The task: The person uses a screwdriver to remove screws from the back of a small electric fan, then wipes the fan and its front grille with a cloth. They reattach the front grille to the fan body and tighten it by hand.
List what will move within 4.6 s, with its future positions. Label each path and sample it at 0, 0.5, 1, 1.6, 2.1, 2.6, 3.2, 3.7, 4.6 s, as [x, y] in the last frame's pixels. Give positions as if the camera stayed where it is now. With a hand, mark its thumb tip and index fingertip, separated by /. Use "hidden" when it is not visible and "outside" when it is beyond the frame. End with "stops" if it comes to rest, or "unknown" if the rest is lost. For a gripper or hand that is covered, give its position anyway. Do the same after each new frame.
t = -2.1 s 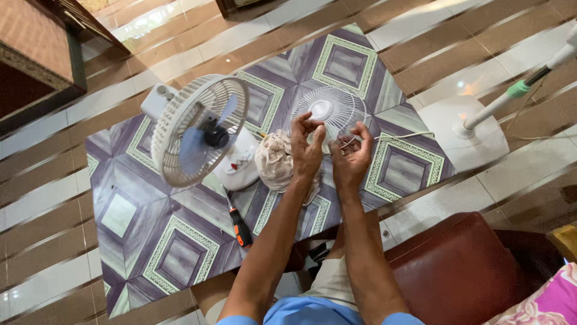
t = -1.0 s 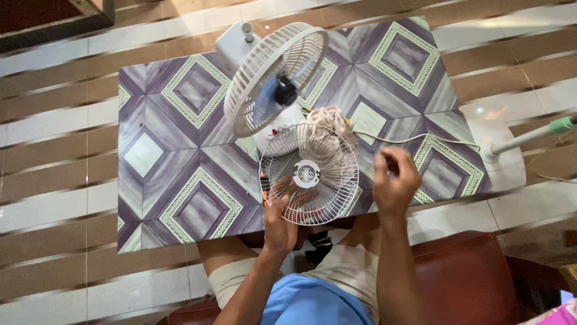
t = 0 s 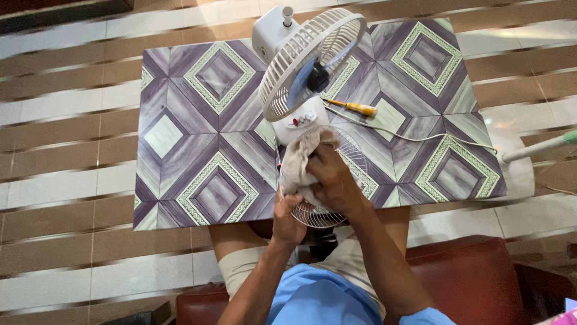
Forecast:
round white front fan grille: [321, 177] [315, 172] [324, 152] [321, 156] [331, 163] [318, 158] [318, 161] [328, 169] [311, 183]
crumpled off-white cloth: [303, 161] [324, 184] [346, 154] [392, 160] [315, 155] [370, 154] [365, 149] [379, 148] [336, 169]
left hand: [299, 197]/[301, 167] [293, 192]/[293, 164] [287, 179]/[283, 158] [289, 174]/[291, 161] [298, 172]/[301, 166] [290, 169]/[290, 160] [288, 170]/[293, 157] [291, 170]/[285, 158] [289, 199]/[319, 169]
right hand: [310, 180]/[306, 160] [333, 199]/[333, 190] [344, 159]/[348, 150] [379, 156]/[380, 149] [322, 168]/[315, 152] [364, 157]/[375, 144] [369, 158]/[372, 148] [372, 138]/[373, 130] [339, 152]/[342, 149]

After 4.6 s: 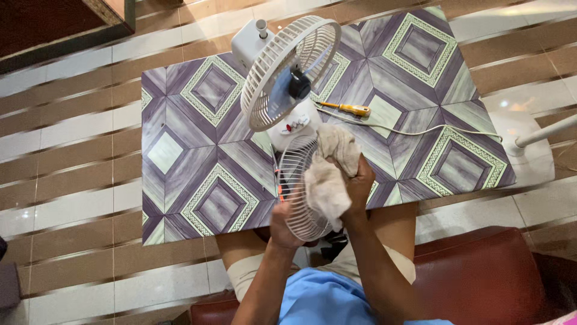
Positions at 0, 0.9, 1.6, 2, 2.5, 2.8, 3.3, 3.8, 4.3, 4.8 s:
round white front fan grille: [305, 188] [323, 172] [308, 97] [300, 95] [291, 105] [284, 112] [285, 111] [286, 110] stops
crumpled off-white cloth: [331, 172] [387, 122] stops
small white electric fan with blue blades: [289, 79] [289, 79] [289, 79] [288, 80] [283, 91] [278, 101] stops
left hand: [283, 206]/[313, 173] [282, 187]/[272, 161] [293, 130]/[260, 108] [278, 124]/[232, 108] [253, 131]/[218, 103] [242, 132]/[211, 100] [244, 139]/[203, 106] [253, 141]/[212, 112] [254, 140]/[217, 112] [260, 137]/[217, 115]
right hand: [331, 155]/[334, 152] [361, 143]/[370, 120] [349, 74]/[351, 55] [334, 72]/[341, 54] [335, 91]/[338, 69] [310, 121]/[341, 84] [310, 115]/[342, 79] [311, 112]/[342, 79] [314, 111]/[340, 79] [317, 116]/[342, 84]

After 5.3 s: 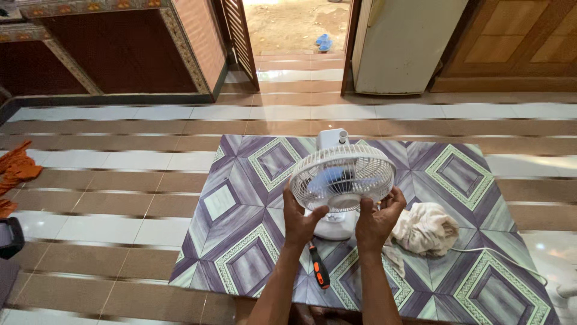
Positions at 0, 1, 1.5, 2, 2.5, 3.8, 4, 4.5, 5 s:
round white front fan grille: [345, 185] [350, 158] [344, 163] [335, 174] [338, 178] [335, 178] [335, 177] [344, 153] [339, 150]
small white electric fan with blue blades: [341, 178] [343, 157] [344, 159] [339, 166] [341, 168] [338, 170] [338, 169] [345, 151] [339, 162]
left hand: [330, 208]/[298, 174] [320, 186]/[289, 159] [315, 185]/[288, 160] [308, 191]/[285, 168] [308, 198]/[291, 178] [303, 194]/[281, 177] [299, 193]/[291, 177] [308, 173]/[302, 169] [305, 166]/[301, 171]
right hand: [366, 194]/[393, 185] [358, 181]/[380, 166] [351, 187]/[391, 169] [348, 193]/[383, 173] [355, 193]/[387, 176] [350, 197]/[387, 178] [350, 198]/[386, 176] [355, 180]/[382, 159] [353, 180]/[370, 165]

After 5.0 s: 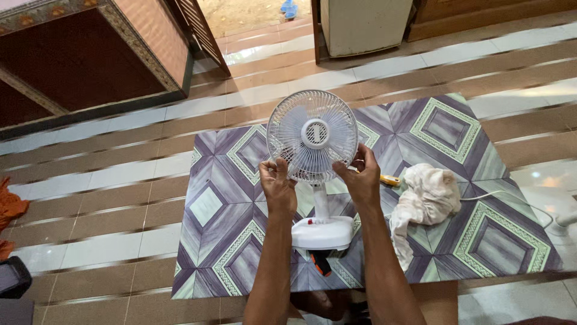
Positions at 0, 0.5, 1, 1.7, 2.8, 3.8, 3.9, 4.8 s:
round white front fan grille: [314, 135] [323, 141] [326, 147] [330, 148] [310, 150] [299, 151] [296, 153] [296, 155]
small white electric fan with blue blades: [315, 151] [318, 157] [321, 164] [323, 164] [310, 168] [303, 167] stops
left hand: [279, 161]/[277, 166] [291, 164]/[280, 164] [296, 165]/[287, 162] [311, 175]/[296, 159] [291, 179]/[276, 167] [282, 183]/[260, 162] [279, 186]/[257, 164] [305, 191]/[258, 166]
right hand: [334, 165]/[351, 145] [331, 177]/[356, 152] [334, 176]/[347, 160] [338, 174]/[346, 164] [341, 175]/[342, 163] [330, 172]/[327, 168] [336, 167]/[326, 169] [333, 161]/[323, 163]

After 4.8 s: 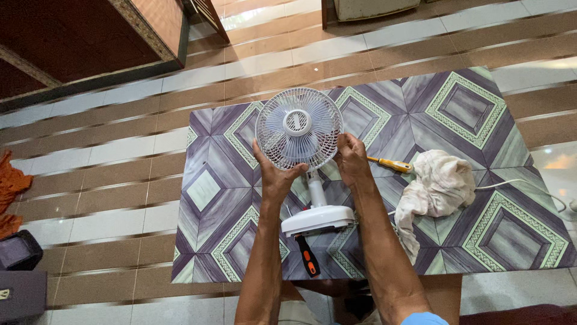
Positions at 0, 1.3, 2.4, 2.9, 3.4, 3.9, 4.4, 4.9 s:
round white front fan grille: [298, 126] [288, 125] [283, 127] [282, 125] [296, 123] stops
small white electric fan with blue blades: [304, 144] [297, 141] [293, 143] [292, 140] [302, 141] stops
left hand: [308, 168]/[256, 139] [315, 159]/[266, 129] [314, 159]/[262, 133] [313, 156]/[263, 131] [299, 167]/[254, 135] [297, 167]/[257, 141] [293, 165]/[257, 141] [291, 164]/[261, 139]
right hand: [340, 134]/[328, 135] [326, 142]/[322, 132] [320, 150]/[322, 135] [321, 145]/[323, 129] [329, 154]/[339, 126] [325, 155]/[337, 130] [326, 153]/[340, 126] [325, 154]/[339, 126]

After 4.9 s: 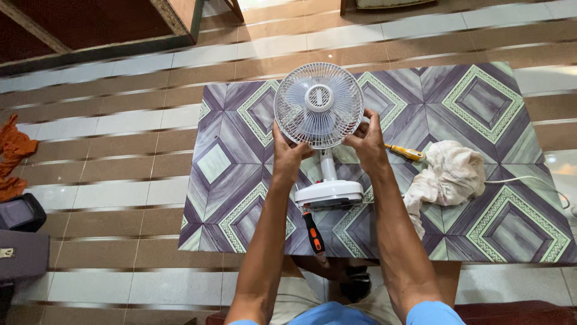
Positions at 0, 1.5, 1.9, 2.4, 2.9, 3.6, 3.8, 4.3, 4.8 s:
round white front fan grille: [319, 102] [339, 121] [359, 159] [361, 177] [368, 192] [358, 184] [357, 188] [363, 191] [365, 183]
small white electric fan with blue blades: [321, 121] [338, 120] [355, 151] [357, 165] [361, 177] [352, 170] [352, 174] [357, 177] [359, 171]
left hand: [308, 142]/[279, 116] [321, 151]/[282, 101] [339, 183]/[301, 127] [351, 204]/[308, 143] [357, 221]/[318, 161] [335, 229]/[297, 166] [289, 215]/[293, 162] [315, 206]/[287, 163] [330, 208]/[298, 157]
right hand: [342, 135]/[359, 109] [416, 109]/[393, 91] [444, 121]/[425, 143] [447, 157]/[414, 128] [466, 161]/[409, 137] [453, 162]/[404, 146] [448, 174]/[425, 157] [381, 186]/[427, 143] [389, 193]/[433, 141]

